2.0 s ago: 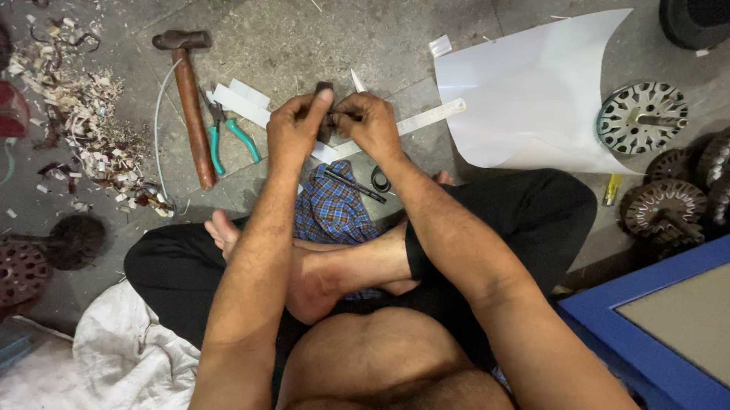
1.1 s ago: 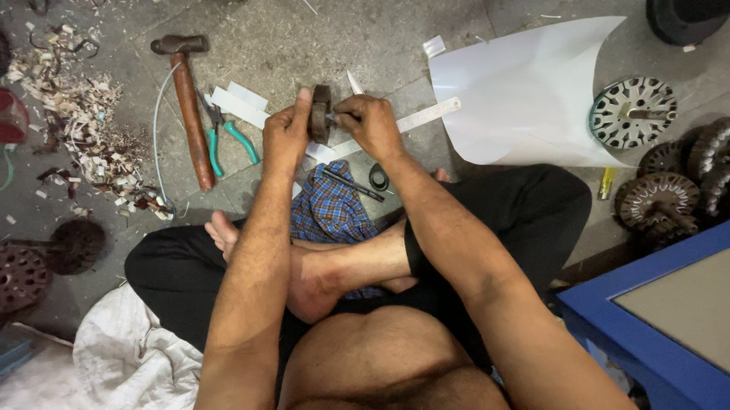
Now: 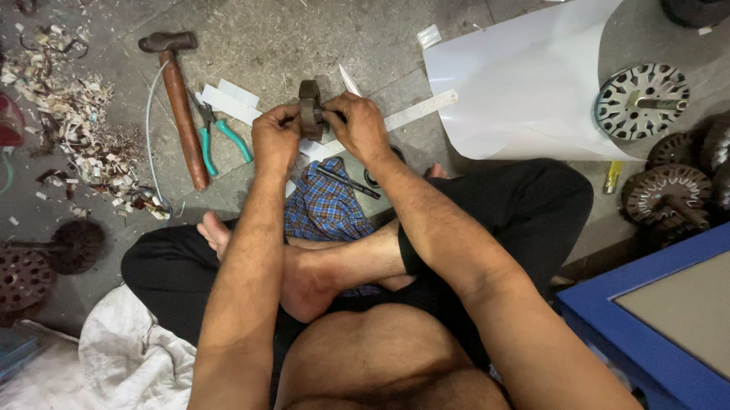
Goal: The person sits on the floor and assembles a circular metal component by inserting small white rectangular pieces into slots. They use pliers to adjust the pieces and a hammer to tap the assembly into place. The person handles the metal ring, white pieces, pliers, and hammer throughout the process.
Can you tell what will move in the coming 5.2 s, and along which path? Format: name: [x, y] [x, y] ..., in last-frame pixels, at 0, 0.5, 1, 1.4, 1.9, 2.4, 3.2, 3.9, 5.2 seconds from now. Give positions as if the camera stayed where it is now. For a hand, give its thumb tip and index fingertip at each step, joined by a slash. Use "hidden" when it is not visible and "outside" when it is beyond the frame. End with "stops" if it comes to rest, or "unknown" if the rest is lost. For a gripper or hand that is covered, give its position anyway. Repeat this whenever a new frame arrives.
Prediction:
left hand: [300, 118]/[305, 110] [298, 126]/[299, 116] [297, 127]/[297, 117] [298, 128]/[300, 115] [303, 125]/[303, 115] [303, 128]/[303, 119] [298, 121]/[293, 84] [303, 117]/[301, 92] [298, 120]/[304, 91]

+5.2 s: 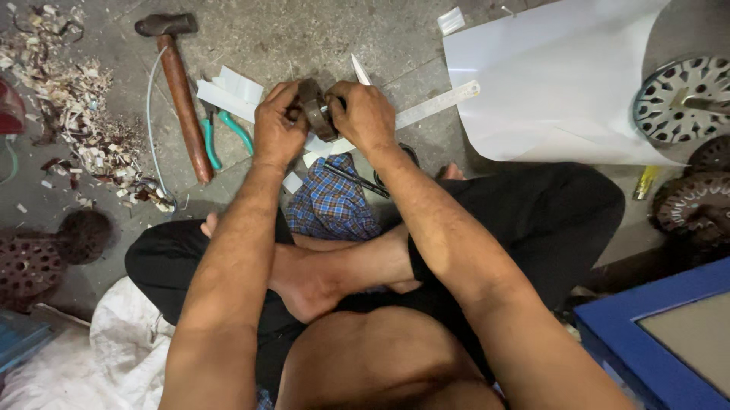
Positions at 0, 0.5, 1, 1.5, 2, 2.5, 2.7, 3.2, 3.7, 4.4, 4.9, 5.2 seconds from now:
dark slotted metal ring: [317, 110] [314, 109] [317, 108] [318, 106] [314, 96] [317, 95] [317, 95] [319, 89] [319, 90] [297, 88] [301, 81] [299, 71]
small folded white insulation piece: hidden hidden hidden [326, 106] [324, 101] [325, 101] hidden hidden hidden [321, 102] [316, 101] [313, 100]
left hand: [302, 113]/[308, 82] [302, 135]/[299, 103] [337, 145]/[310, 112] [334, 146]/[319, 118] [327, 136]/[314, 110] [328, 133]/[297, 84] [329, 133]/[298, 88] [331, 125]/[298, 84] [331, 126]/[298, 86] [284, 97]/[296, 102] [287, 101]/[296, 85] [303, 107]/[295, 83]
right hand: [330, 99]/[330, 95] [333, 112]/[329, 99] [338, 111]/[331, 101] [340, 113]/[335, 100] [337, 108]/[337, 99] [338, 110]/[335, 98] [335, 109]/[333, 97] [342, 112]/[339, 102] [337, 105]/[335, 95] [329, 110]/[325, 102] [328, 108]/[327, 89] [327, 96]/[327, 81]

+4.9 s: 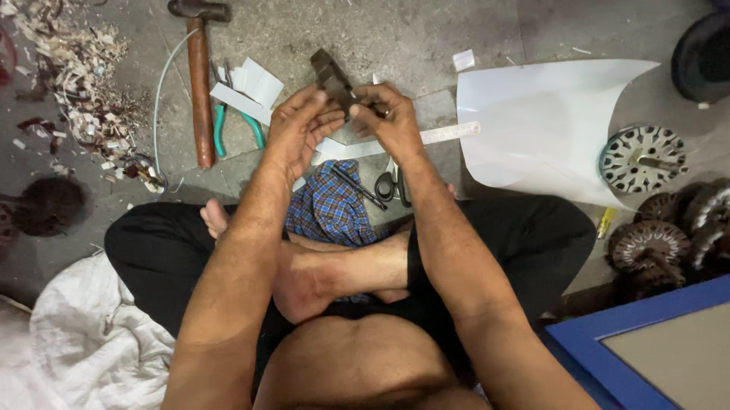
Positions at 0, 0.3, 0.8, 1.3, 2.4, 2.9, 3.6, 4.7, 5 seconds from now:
dark slotted metal ring: [334, 82] [334, 73] [332, 71] [333, 74] [347, 87] [348, 88] [347, 90] [352, 120] [354, 125]
left hand: [321, 96]/[328, 85] [331, 105]/[326, 83] [335, 103]/[318, 74] [331, 104]/[324, 83] [345, 116]/[336, 98] [346, 118]/[331, 88] [347, 120]/[332, 84] [358, 158]/[349, 137] [349, 161]/[347, 127]
right hand: [353, 110]/[354, 94] [355, 100]/[356, 87] [350, 99]/[351, 87] [346, 108]/[351, 97] [352, 109]/[350, 112] [358, 123]/[355, 113] [363, 129]/[355, 114] [371, 132]/[366, 124] [370, 132]/[368, 123]

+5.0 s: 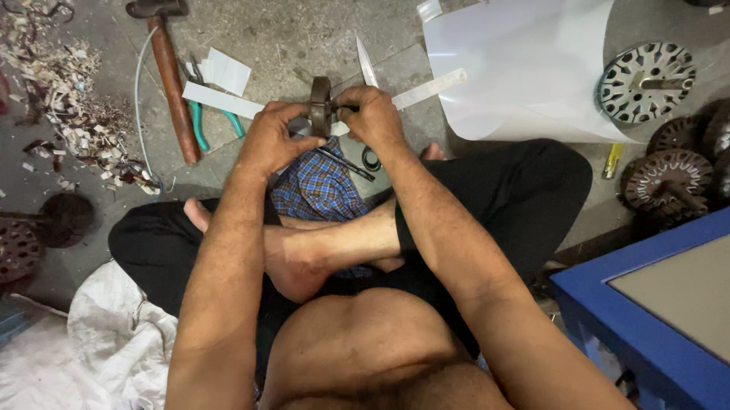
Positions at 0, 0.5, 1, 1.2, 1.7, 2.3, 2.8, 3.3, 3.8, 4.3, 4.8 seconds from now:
dark slotted metal ring: [321, 107] [320, 104] [318, 89] [317, 89] [311, 84] [297, 105] [337, 194] [353, 263] [347, 269] [373, 345] [371, 326]
small folded white insulation piece: hidden hidden [329, 96] [329, 96] [324, 112] [313, 146] [342, 238] [348, 285] [347, 289] [346, 292] [344, 296]
left hand: [320, 146]/[312, 111] [323, 140]/[304, 97] [327, 123]/[307, 87] [328, 122]/[310, 90] [320, 110]/[311, 92] [290, 184]/[263, 138] [335, 272]/[284, 252] [344, 324]/[297, 310] [330, 314]/[296, 297] [310, 343]/[310, 356] [298, 322]/[301, 339]
right hand: [339, 112]/[336, 102] [347, 116]/[333, 106] [341, 109]/[339, 99] [338, 110]/[336, 97] [326, 109]/[326, 86] [343, 126]/[318, 93] [356, 226]/[350, 142] [366, 259]/[373, 193] [358, 259]/[363, 213] [368, 306]/[379, 289] [371, 289]/[389, 249]

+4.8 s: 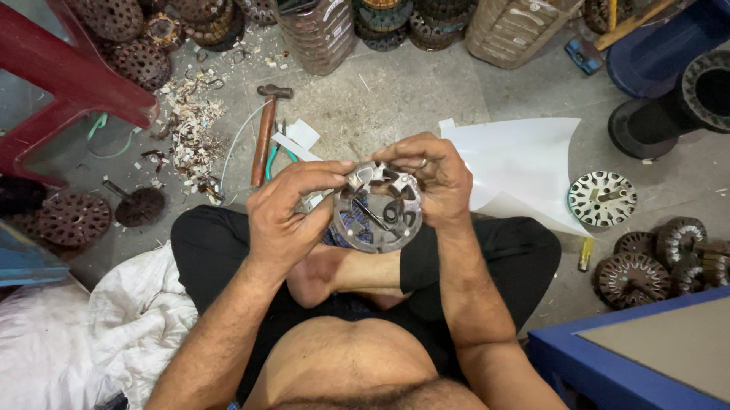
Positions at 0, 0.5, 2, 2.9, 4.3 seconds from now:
dark slotted metal ring: [376, 207] [376, 198] [362, 150] [360, 197] [313, 210]
small folded white insulation piece: [367, 174] [359, 172] [366, 183] [375, 225] [337, 218]
left hand: [331, 192]/[339, 178] [332, 196]/[334, 173] [348, 191]/[339, 171] [337, 242]/[338, 146] [319, 256]/[292, 175]
right hand: [381, 188]/[400, 151] [375, 186]/[383, 159] [383, 189]/[376, 176] [389, 219]/[374, 206] [338, 215]/[348, 217]

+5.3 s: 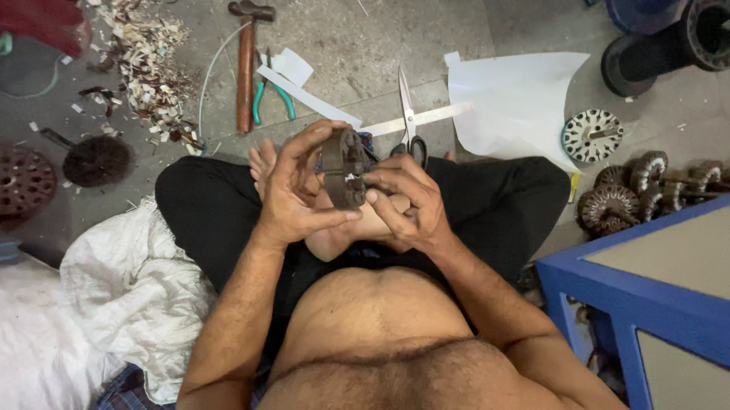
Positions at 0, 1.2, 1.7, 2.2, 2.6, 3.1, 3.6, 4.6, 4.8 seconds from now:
dark slotted metal ring: [343, 169] [400, 112] [400, 137] [350, 135] [347, 143] [349, 141] [349, 144] [342, 137] [346, 130]
small folded white insulation piece: [351, 179] hidden hidden [400, 95] stops
left hand: [356, 222]/[328, 132] [382, 139]/[382, 129] [352, 114]/[349, 108] [324, 108]/[358, 111] [325, 124]/[346, 115] [331, 125]/[350, 113] [331, 127]/[354, 113] [353, 128]/[351, 116] [357, 126]/[354, 115]
right hand: [372, 196]/[370, 177] [407, 122]/[400, 125] [382, 134]/[386, 122] [355, 172]/[356, 145] [351, 171]/[355, 156] [352, 170]/[354, 154] [351, 172]/[354, 156] [353, 160]/[352, 149] [357, 156]/[356, 147]

